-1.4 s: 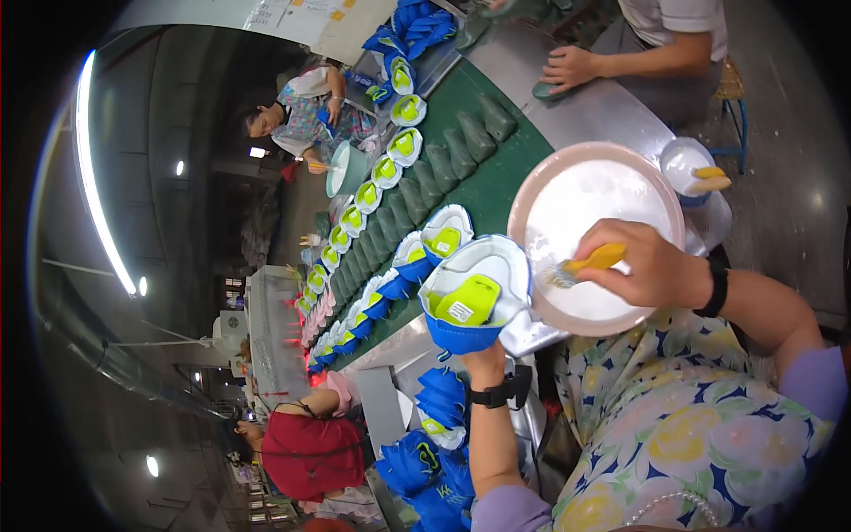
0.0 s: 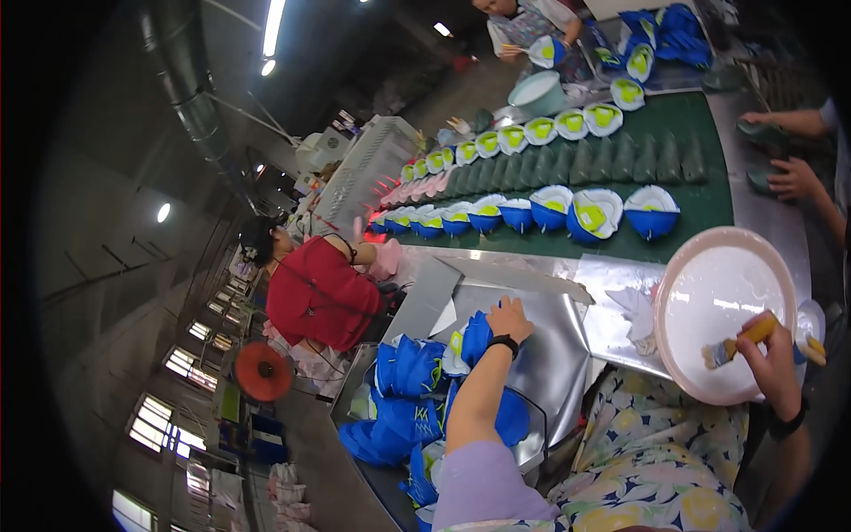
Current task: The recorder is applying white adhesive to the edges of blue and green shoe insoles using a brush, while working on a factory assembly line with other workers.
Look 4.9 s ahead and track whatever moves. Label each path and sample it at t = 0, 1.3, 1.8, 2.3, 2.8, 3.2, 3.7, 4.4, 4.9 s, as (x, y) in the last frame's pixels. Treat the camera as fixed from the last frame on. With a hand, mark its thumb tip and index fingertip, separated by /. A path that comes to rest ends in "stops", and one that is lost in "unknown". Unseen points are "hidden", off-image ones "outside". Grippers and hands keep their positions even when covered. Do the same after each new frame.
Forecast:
yellow-handled glue brush: (739, 340) (750, 288) (754, 276) (742, 286) (759, 307) (741, 292) (744, 305) (760, 321) (759, 336)
blue and green shoe upper: (475, 343) (590, 304) (672, 273) (679, 262) (661, 332) (676, 335) (692, 337) (642, 265) (663, 216)
left hand: (525, 320)/(514, 303) (562, 290)/(567, 267) (644, 270)/(640, 240) (648, 267)/(630, 227) (627, 282)/(631, 267) (658, 302)/(663, 287) (648, 303)/(666, 280) (619, 288)/(617, 259) (648, 233)/(642, 215)
right hand: (744, 344)/(749, 336) (741, 301)/(750, 293) (749, 278)/(756, 276) (741, 279)/(746, 283) (750, 318)/(759, 301) (733, 302)/(740, 292) (736, 315)/(744, 300) (754, 338)/(765, 324) (758, 344)/(764, 334)

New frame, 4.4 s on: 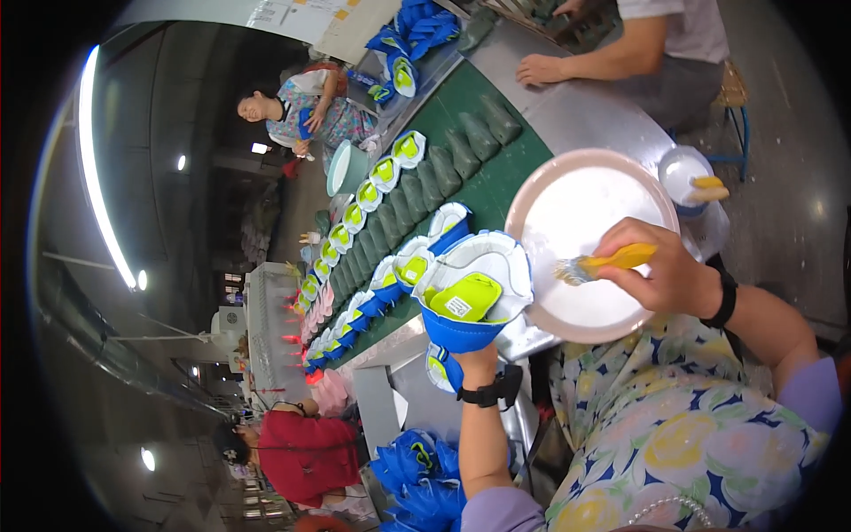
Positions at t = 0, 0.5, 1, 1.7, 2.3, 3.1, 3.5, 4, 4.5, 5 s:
yellow-handled glue brush: (606, 262) (628, 261) (585, 274) (582, 279) (602, 239) (558, 223) (583, 231) (584, 258) (585, 306) (563, 270)
blue and green shoe upper: (473, 293) (487, 209) (475, 228) stops
blue and green shoe upper: (444, 368) (444, 368) (444, 368) (444, 368) (414, 386) (530, 320) (512, 287) (493, 294) (558, 336) (542, 320)
left hand: (485, 311)/(462, 294) (491, 229)/(477, 218) (456, 327)/(446, 311) (468, 389)/(449, 377) (406, 391)/(390, 377) (490, 310)/(494, 288) (515, 284)/(510, 264) (487, 284)/(476, 262) (521, 319)/(547, 301) (514, 307)/(544, 290)
right hand: (612, 282)/(613, 262) (633, 268)/(633, 254) (590, 275)/(589, 260) (581, 293)/(583, 280) (604, 245)/(605, 231) (556, 241)/(569, 218) (570, 233)/(585, 221) (579, 267)/(588, 251) (587, 306)/(581, 296) (560, 289)/(561, 271)

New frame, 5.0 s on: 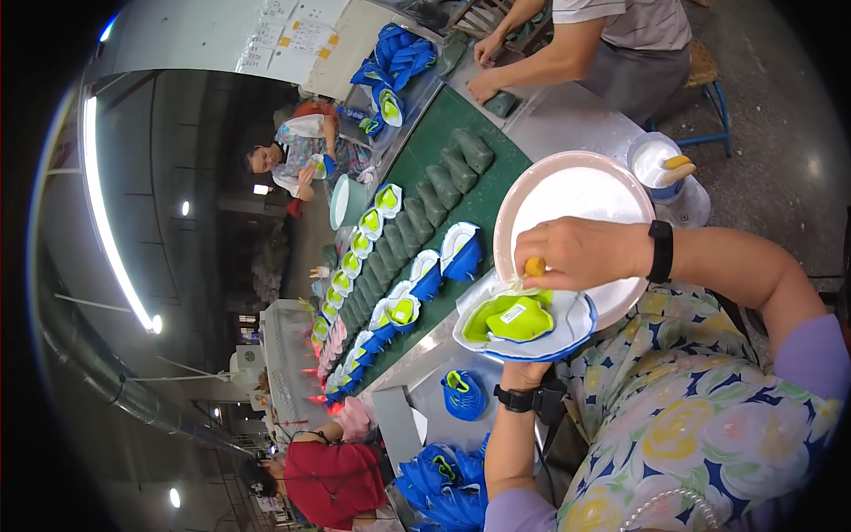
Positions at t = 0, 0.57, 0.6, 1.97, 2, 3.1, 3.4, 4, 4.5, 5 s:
yellow-handled glue brush: (532, 271) (548, 286) (556, 288) (586, 248) (584, 252) (536, 203) (562, 212) (576, 241) (572, 245) (553, 271)
blue and green shoe upper: (524, 321) (513, 332) (510, 331) (478, 216) stops
blue and green shoe upper: (463, 395) (463, 395) (463, 395) (463, 395) (463, 395) (524, 303) (500, 283) (508, 287) (544, 324) (566, 310)
left hand: (505, 315)/(532, 296) (467, 315)/(482, 299) (467, 316)/(481, 300) (440, 330)/(424, 318) (448, 347)/(430, 336) (476, 276)/(498, 263) (457, 289)/(469, 264) (490, 290)/(476, 270) (513, 302)/(529, 278) (559, 289)/(582, 268)
right hand: (531, 289)/(531, 272) (549, 290)/(539, 283) (556, 290)/(546, 284) (593, 244)/(590, 232) (588, 252)/(585, 240) (535, 219)/(545, 199) (551, 219)/(565, 204) (569, 251)/(566, 240) (574, 273)/(562, 251) (558, 282)/(554, 271)

